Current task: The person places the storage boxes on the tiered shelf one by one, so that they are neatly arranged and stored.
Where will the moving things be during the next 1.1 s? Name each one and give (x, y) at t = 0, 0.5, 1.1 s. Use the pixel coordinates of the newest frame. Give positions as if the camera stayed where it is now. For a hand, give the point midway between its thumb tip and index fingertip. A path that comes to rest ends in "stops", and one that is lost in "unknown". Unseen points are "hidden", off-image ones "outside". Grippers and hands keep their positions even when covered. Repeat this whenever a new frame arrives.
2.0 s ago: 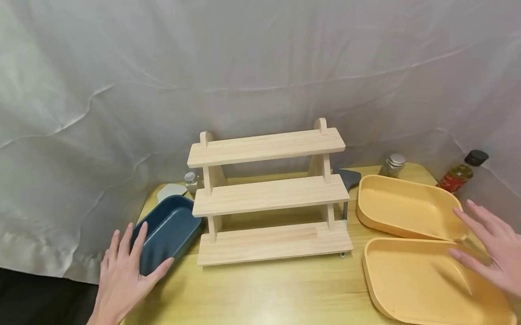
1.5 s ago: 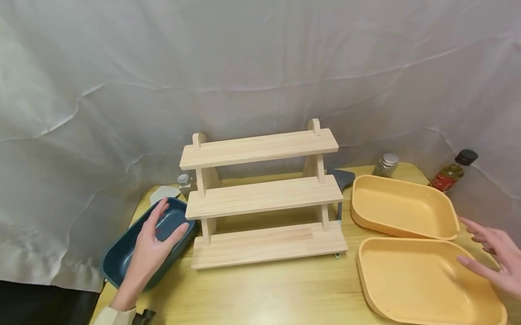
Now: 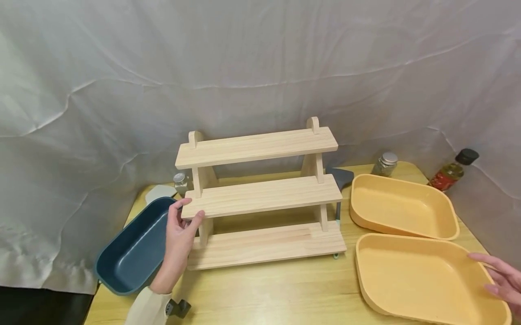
yellow plastic storage box: (431, 279) (429, 272) (378, 209)
right hand: (478, 271) (477, 256) (433, 197)

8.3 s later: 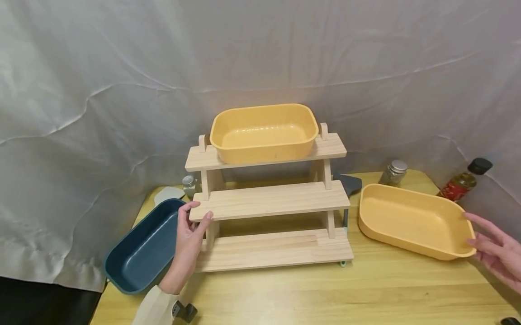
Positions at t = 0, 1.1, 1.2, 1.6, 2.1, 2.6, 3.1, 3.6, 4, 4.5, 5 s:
yellow plastic storage box: (416, 222) (419, 205) (413, 203) (368, 202) (316, 204) (286, 202) (272, 196) (266, 192) (266, 191) (265, 188) (264, 186)
right hand: (467, 226) (483, 208) (477, 205) (431, 200) (372, 193) (338, 192) (322, 187) (316, 184) (316, 190) (315, 191) (314, 182)

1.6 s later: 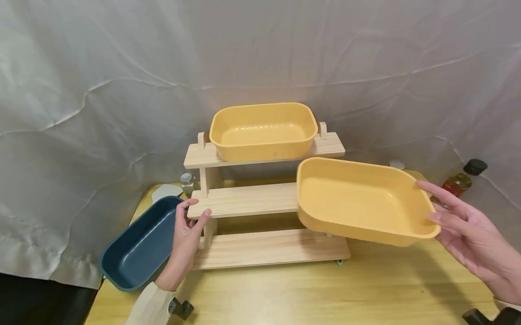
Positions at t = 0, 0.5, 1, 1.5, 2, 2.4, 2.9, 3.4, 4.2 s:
yellow plastic storage box: (366, 201) (314, 203) (284, 200) (271, 194) (264, 190) (264, 189) stops
right hand: (427, 199) (370, 192) (337, 191) (321, 186) (314, 183) (315, 189) (313, 190) (312, 181) (325, 176)

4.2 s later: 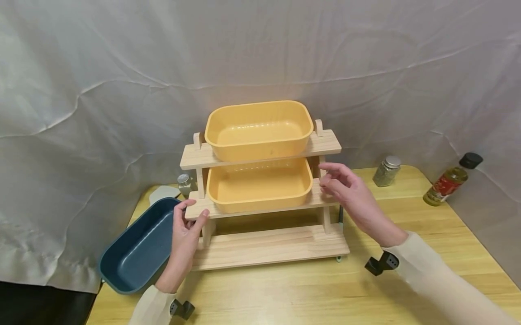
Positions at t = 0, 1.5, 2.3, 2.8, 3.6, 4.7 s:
left hand: (202, 206) (180, 208) (120, 234) (93, 253) (104, 269) (108, 268)
right hand: (322, 174) (331, 185) stops

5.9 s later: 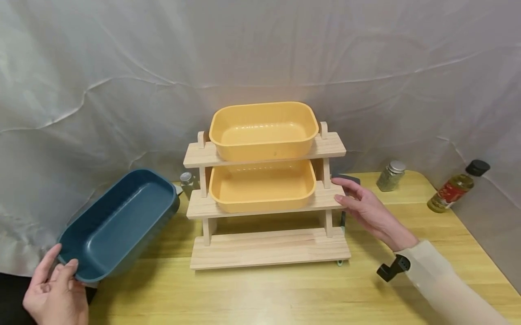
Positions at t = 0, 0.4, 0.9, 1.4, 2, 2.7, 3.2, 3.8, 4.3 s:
dark blue plastic storage box: (119, 226) (113, 224) (123, 231) (142, 246) (172, 263) (220, 268) (248, 267) (268, 260) (271, 255)
left hand: (69, 253) (59, 248) (62, 247) (85, 248) (122, 251) (173, 249) (200, 248) (221, 244) (223, 241)

